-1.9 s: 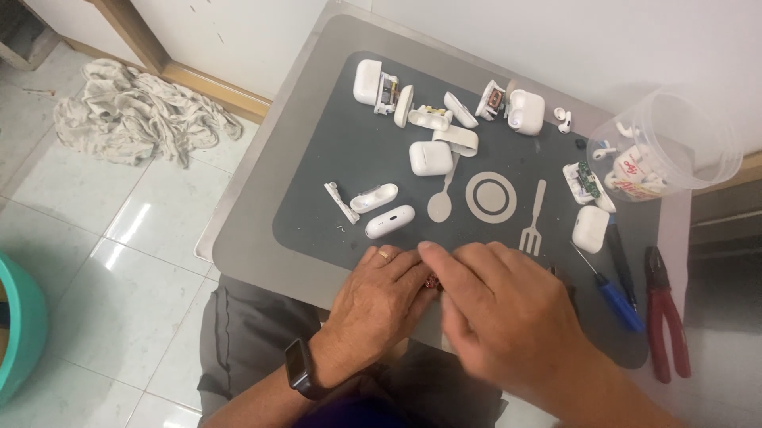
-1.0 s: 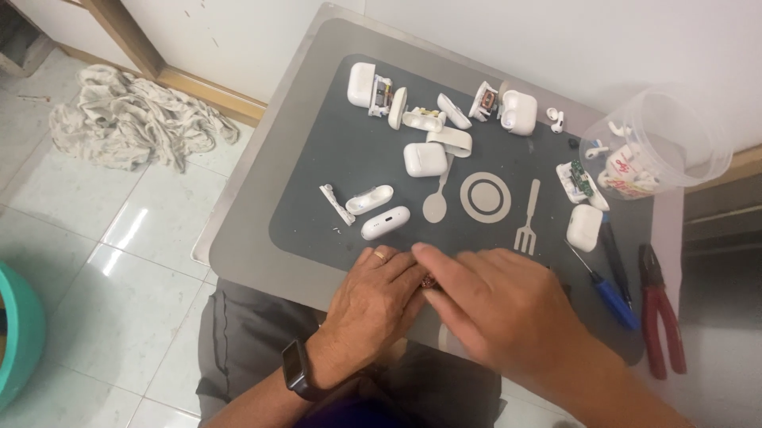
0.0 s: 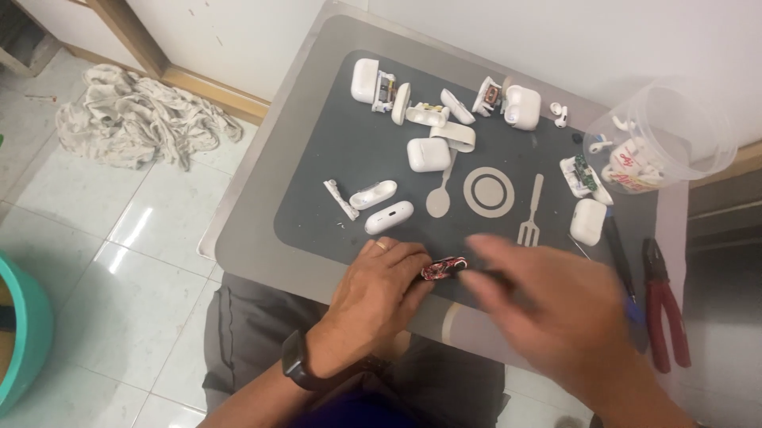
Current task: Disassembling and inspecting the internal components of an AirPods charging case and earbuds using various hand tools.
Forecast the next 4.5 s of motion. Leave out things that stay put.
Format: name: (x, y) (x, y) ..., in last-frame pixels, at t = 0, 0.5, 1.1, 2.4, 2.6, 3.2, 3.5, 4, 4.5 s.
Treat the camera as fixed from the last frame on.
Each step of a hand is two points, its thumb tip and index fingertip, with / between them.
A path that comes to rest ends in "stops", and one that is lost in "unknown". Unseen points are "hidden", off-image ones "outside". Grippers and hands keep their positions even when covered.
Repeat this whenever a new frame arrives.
black precision screwdriver: (499, 279) (504, 241) (510, 252) stops
left hand: (431, 279)/(429, 270) (430, 279)/(433, 265) (441, 286)/(442, 269) (437, 290)/(442, 265) (435, 285)/(444, 264) (433, 289)/(446, 268) (437, 288)/(447, 267) (437, 286)/(439, 262) (435, 281)/(438, 260)
right hand: (470, 275)/(479, 248) (512, 266)/(508, 250) (499, 282)/(507, 268) (462, 281)/(452, 259) (450, 294)/(454, 256) (444, 295)/(452, 267) (443, 292)/(441, 269) (447, 285)/(442, 265) (444, 279)/(434, 271)

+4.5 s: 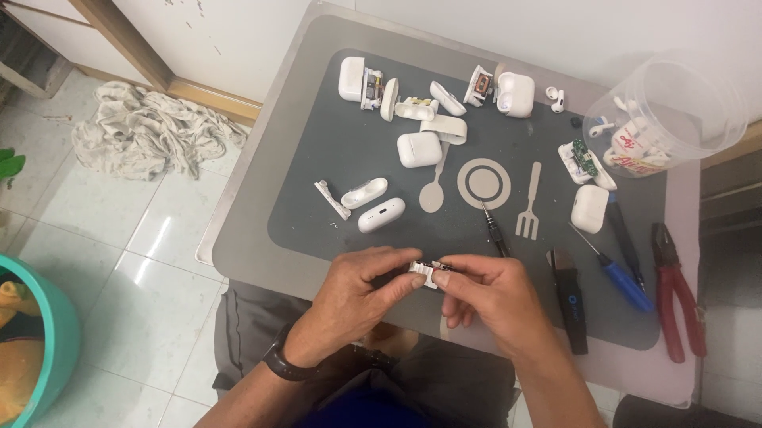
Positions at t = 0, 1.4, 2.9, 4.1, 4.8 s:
right hand: (435, 275)/(426, 267) (440, 299)/(452, 273) (445, 298)/(458, 269) stops

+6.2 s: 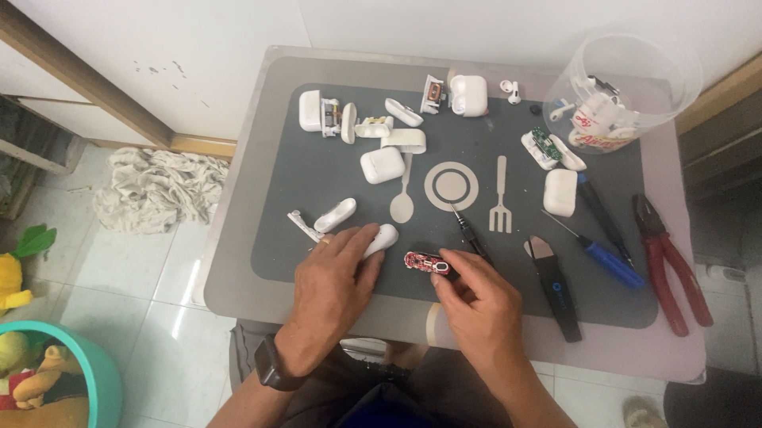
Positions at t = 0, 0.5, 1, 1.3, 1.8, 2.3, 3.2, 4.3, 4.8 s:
red circuit board assembly in white frame: (426, 263) (426, 265) (424, 271) (431, 264) (423, 262) (422, 254) (429, 259) (397, 275) (381, 273)
white charging case body shell: (380, 240) (374, 249) (365, 246) (369, 248) (376, 249) (380, 251) (378, 247) (373, 243) (349, 249)
left hand: (377, 254)/(376, 228) (359, 247)/(376, 228) (348, 243)/(371, 225) (353, 245)/(373, 229) (357, 248)/(372, 230) (363, 250)/(372, 234) (359, 247)/(368, 230) (364, 245)/(361, 223) (338, 251)/(336, 228)
right hand: (438, 276)/(438, 252) (440, 279)/(441, 258) (445, 274)/(439, 254) (453, 267)/(447, 251) (441, 267)/(438, 252) (414, 263)/(380, 250) (435, 277)/(446, 252) (420, 288)/(399, 262) (385, 290)/(378, 269)

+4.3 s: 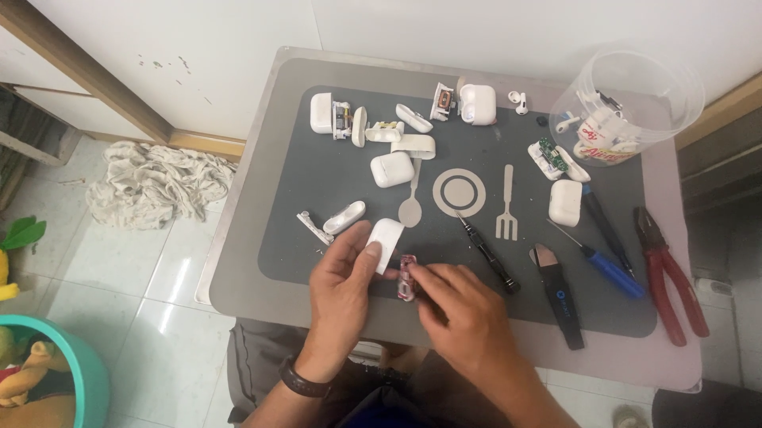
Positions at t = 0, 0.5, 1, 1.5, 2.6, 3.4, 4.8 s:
red circuit board assembly in white frame: (407, 277) (390, 275) (384, 273) (392, 264) (386, 269) (384, 280) (394, 280)
white charging case body shell: (382, 245) (359, 250) (352, 253) (364, 256) (371, 257) (374, 265) (393, 269)
left hand: (375, 246)/(371, 225) (349, 252)/(346, 229) (343, 254)/(341, 235) (357, 260)/(351, 238) (372, 264)/(364, 241) (380, 276)/(376, 248) (386, 281)/(389, 253)
right hand: (429, 291)/(410, 265) (393, 292)/(388, 271) (387, 298)/(385, 253) (390, 291)/(399, 243) (375, 290)/(396, 250) (375, 305)/(393, 242) (404, 279)/(398, 249)

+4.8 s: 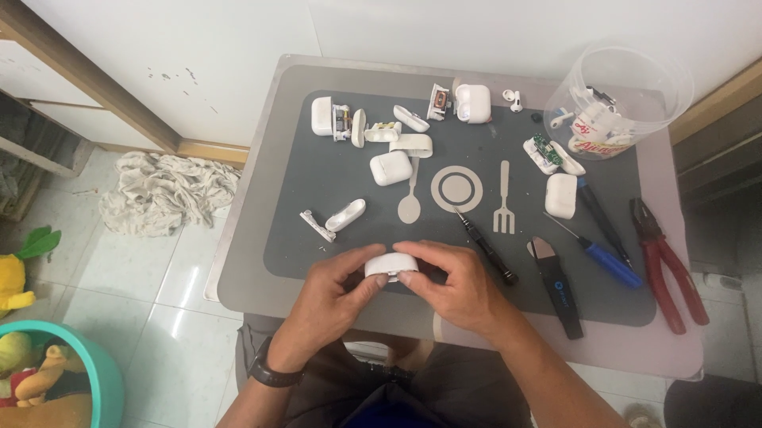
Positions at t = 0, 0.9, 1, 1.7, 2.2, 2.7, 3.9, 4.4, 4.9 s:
red circuit board assembly in white frame: (392, 276) (388, 270) (389, 269) (389, 250) (389, 271) (391, 281) (454, 247) hidden hidden
white charging case body shell: (391, 265) (389, 259) (390, 259) (391, 259) (391, 262) (394, 270) (456, 248) (443, 251) (442, 245)
white charging case lid: (345, 214) (345, 214) (345, 214) (345, 214) (345, 214) (345, 214) (345, 214) (332, 207) (359, 228)
white earbud tray insert: (317, 226) (317, 226) (317, 226) (317, 226) (317, 226) (317, 226) (318, 228) (316, 231) (332, 227)
left hand: (384, 277)/(387, 250) (377, 270)/(386, 246) (379, 270)/(387, 247) (376, 247)/(389, 251) (377, 272)/(386, 251) (382, 277)/(390, 255) (299, 234)/(311, 206) (305, 235)/(307, 227) (324, 231)/(328, 217)
right hand: (402, 275)/(395, 246) (398, 265)/(388, 251) (399, 265)/(391, 251) (402, 249)/(390, 264) (396, 273)/(388, 255) (400, 284)/(394, 262) (476, 245)/(457, 226) (444, 263)/(440, 232) (435, 263)/(439, 235)

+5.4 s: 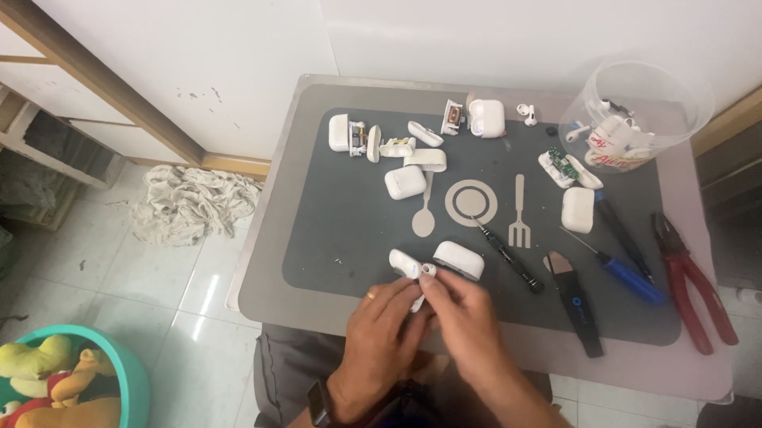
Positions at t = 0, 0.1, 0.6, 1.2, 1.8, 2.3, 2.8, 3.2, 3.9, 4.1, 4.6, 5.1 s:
white charging case lid: (404, 263) (404, 262) (409, 263) (417, 258) (405, 263) (401, 264) (393, 277) (405, 281) (404, 277) stops
white earbud tray insert: (423, 287) (424, 287) (437, 283) (444, 284) (444, 287) (426, 273) (432, 277) (417, 294) (422, 283) stops
left hand: (421, 304)/(420, 285) (430, 313)/(426, 293) (392, 266)/(403, 254) (412, 280)/(417, 253) (401, 277)/(402, 259) (403, 283)/(401, 254) (402, 290)/(404, 274) (415, 293)/(405, 315) (406, 293)/(414, 286) (410, 290)/(414, 287) (410, 288)/(416, 278) (413, 289)/(419, 280)
right hand: (424, 278)/(410, 282) (426, 278)/(416, 293) (438, 285)/(427, 261) (448, 288)/(439, 262) (450, 289)/(440, 280) (436, 273)/(429, 265) (439, 281)/(433, 270) (412, 297)/(411, 278) (427, 290)/(423, 274) stops

